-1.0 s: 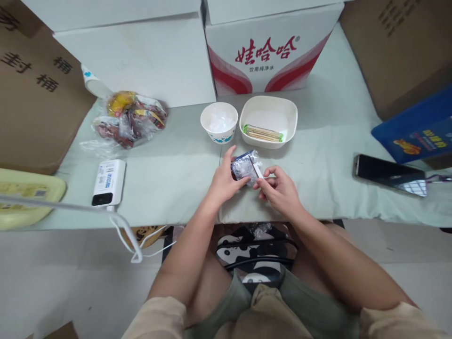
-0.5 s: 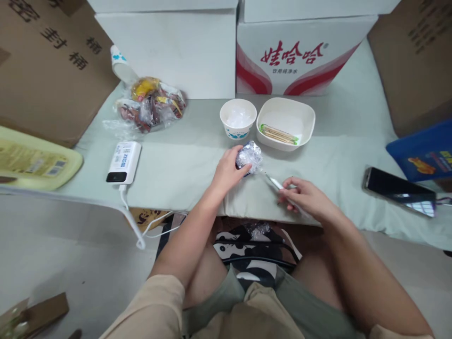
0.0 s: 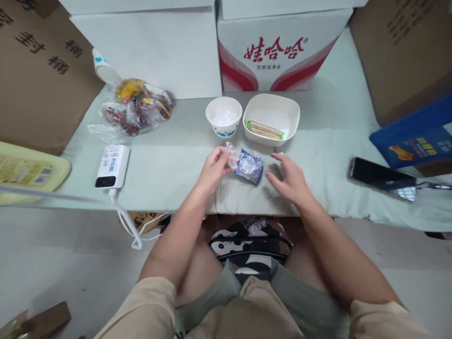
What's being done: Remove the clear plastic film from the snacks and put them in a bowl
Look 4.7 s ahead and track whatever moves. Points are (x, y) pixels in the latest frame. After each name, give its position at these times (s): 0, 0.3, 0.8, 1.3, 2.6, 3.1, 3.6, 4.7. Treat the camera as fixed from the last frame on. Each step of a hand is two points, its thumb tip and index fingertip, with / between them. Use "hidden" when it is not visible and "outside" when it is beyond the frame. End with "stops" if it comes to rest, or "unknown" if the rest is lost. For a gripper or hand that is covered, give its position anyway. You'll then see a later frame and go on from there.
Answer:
blue snack packets: (249, 167) (251, 173) (233, 164) (233, 159) (253, 168) (253, 172) (250, 187) (259, 191)
clear plastic film: (242, 162) (238, 165) (235, 170) (233, 176) (223, 166) (227, 167) (233, 166) (225, 175)
white craft knife: (283, 175) (292, 171) stops
left hand: (233, 152)/(231, 155) (232, 149)/(230, 154) (221, 135)/(212, 127) (239, 166)/(230, 171) (201, 148)/(200, 156) (210, 156)/(200, 159) (214, 155)/(204, 156) (200, 161)/(195, 158)
right hand: (268, 173)/(269, 155) (258, 178)/(255, 165) (254, 204)/(250, 204) (243, 178)/(237, 168) (261, 164)/(265, 138) (251, 168)/(250, 157) (249, 197)/(247, 175) (256, 199)/(256, 182)

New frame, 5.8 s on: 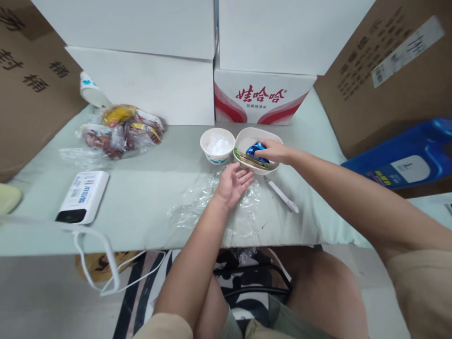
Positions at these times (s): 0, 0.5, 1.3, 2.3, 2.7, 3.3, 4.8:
blue snack packets: (257, 152) (257, 148) (256, 161) (273, 171) (274, 172) (276, 164) (280, 164)
left hand: (242, 162)/(244, 163) (250, 171)/(239, 171) (250, 168)/(245, 173) (255, 178)/(246, 178) stops
right hand: (254, 155)/(252, 152) (252, 154)/(249, 151) (250, 166)/(246, 162) (274, 174)/(265, 170) (278, 174)/(267, 170) (281, 158)/(266, 154) (282, 153)/(282, 148)

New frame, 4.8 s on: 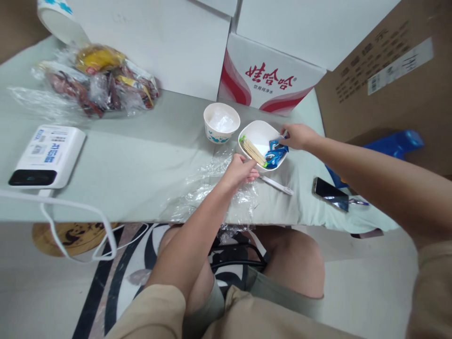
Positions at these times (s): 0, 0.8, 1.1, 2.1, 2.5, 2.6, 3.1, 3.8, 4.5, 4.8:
clear plastic film: (210, 193) (219, 198) (213, 194) (232, 193) (234, 192) (237, 194) (235, 201) (229, 211) (242, 218) (231, 231)
left hand: (257, 160)/(247, 159) (227, 175)/(228, 170) (186, 159)/(186, 155) (197, 168)/(194, 185) (205, 177)/(198, 185) (209, 185)/(200, 192) (196, 190)/(195, 203) (200, 212)/(190, 192) (224, 213)/(226, 187) (229, 203)/(233, 180)
right hand: (279, 142)/(280, 137) (240, 236)/(234, 212) (247, 225)/(237, 217) (273, 208)/(263, 210) (277, 191)/(270, 195) (275, 191)/(273, 191) (272, 201)/(273, 191) (266, 206)/(266, 187) (276, 218)/(275, 191) (237, 222)/(236, 215)

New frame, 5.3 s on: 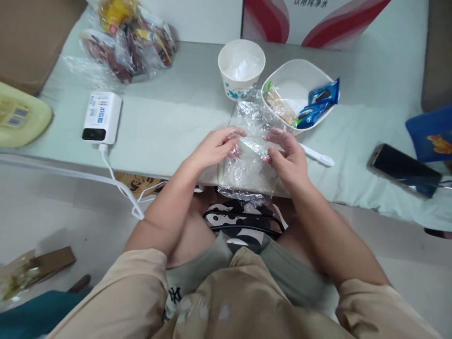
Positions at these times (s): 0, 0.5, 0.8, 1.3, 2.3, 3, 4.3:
clear plastic film: (251, 151) (247, 165) (249, 161) (248, 154) (256, 141) (258, 151) (233, 63)
left hand: (243, 142)/(246, 138) (231, 133)/(231, 141) (235, 153)/(236, 120) (243, 145)/(243, 141) (228, 132)/(220, 130) (256, 145)/(255, 146) (226, 124)/(221, 137)
right hand: (264, 146)/(268, 133) (274, 160)/(263, 162) (263, 160)/(279, 125) (260, 152)/(263, 149) (273, 147)/(277, 145) (259, 154)/(267, 143) (241, 50)/(229, 49)

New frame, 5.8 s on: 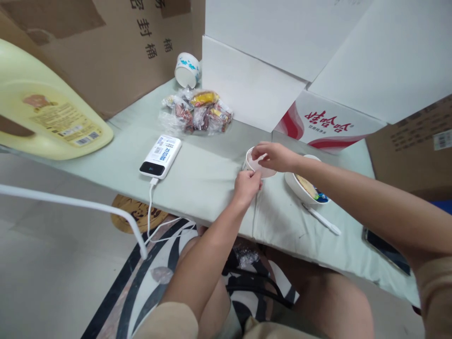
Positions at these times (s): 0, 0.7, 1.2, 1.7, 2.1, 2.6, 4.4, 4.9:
clear plastic film: (261, 166) (261, 164) (260, 162) (259, 160) (263, 162) hidden (274, 149) (274, 149)
film-wrapped reddish-brown snack: (180, 110) (180, 110) (180, 110) (180, 110) (180, 110) (180, 110) (294, 209) (314, 194)
white paper cup with blue pattern: (258, 163) (260, 162) (255, 161) (260, 161) (263, 161) (260, 161) (268, 159) (271, 151)
left hand: (259, 174)/(261, 184) (260, 173)/(260, 182) (260, 173)/(261, 183) (260, 171)/(261, 181) (260, 173)/(261, 181) (260, 171)/(260, 180) (265, 174)/(267, 176) (291, 176)/(286, 181)
right hand: (262, 163)/(255, 162) (263, 172)/(251, 160) (255, 171)/(252, 171) (265, 169)/(253, 160) (270, 172)/(256, 154) (261, 168)/(255, 161) (295, 220)/(283, 217) (327, 209)/(316, 206)

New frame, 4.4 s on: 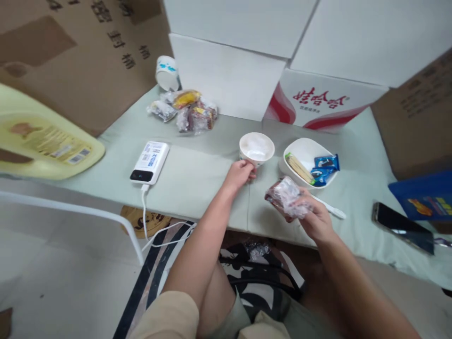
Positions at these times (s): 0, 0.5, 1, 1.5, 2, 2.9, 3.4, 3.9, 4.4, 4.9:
white craft knife: (331, 209) (331, 209) (331, 209) (331, 209) (331, 209) (318, 197) (305, 199) (330, 196) (352, 200) (352, 200)
film-wrapped reddish-brown snack: (287, 199) (314, 180) (300, 191) (297, 192) (302, 197) (284, 182) (285, 177) (292, 191) (302, 195) (300, 192)
white paper cup with blue pattern: (256, 151) (258, 142) stops
left hand: (253, 167)/(255, 168) (280, 165)/(276, 171) (301, 182)/(292, 176) (301, 196)/(296, 182) (304, 204)/(290, 172) (288, 192)/(279, 167) (290, 185)/(277, 164) (283, 180)/(276, 180) (278, 180)/(272, 185) (294, 196)/(281, 190)
right hand: (287, 210)/(276, 208) (322, 194)/(311, 192) (304, 208)/(303, 203) (308, 203)/(309, 204) (311, 196)/(313, 185) (327, 205)/(319, 202) (315, 207)/(304, 209) (334, 202)/(329, 189) (318, 209)/(315, 209) (332, 211)/(327, 201)

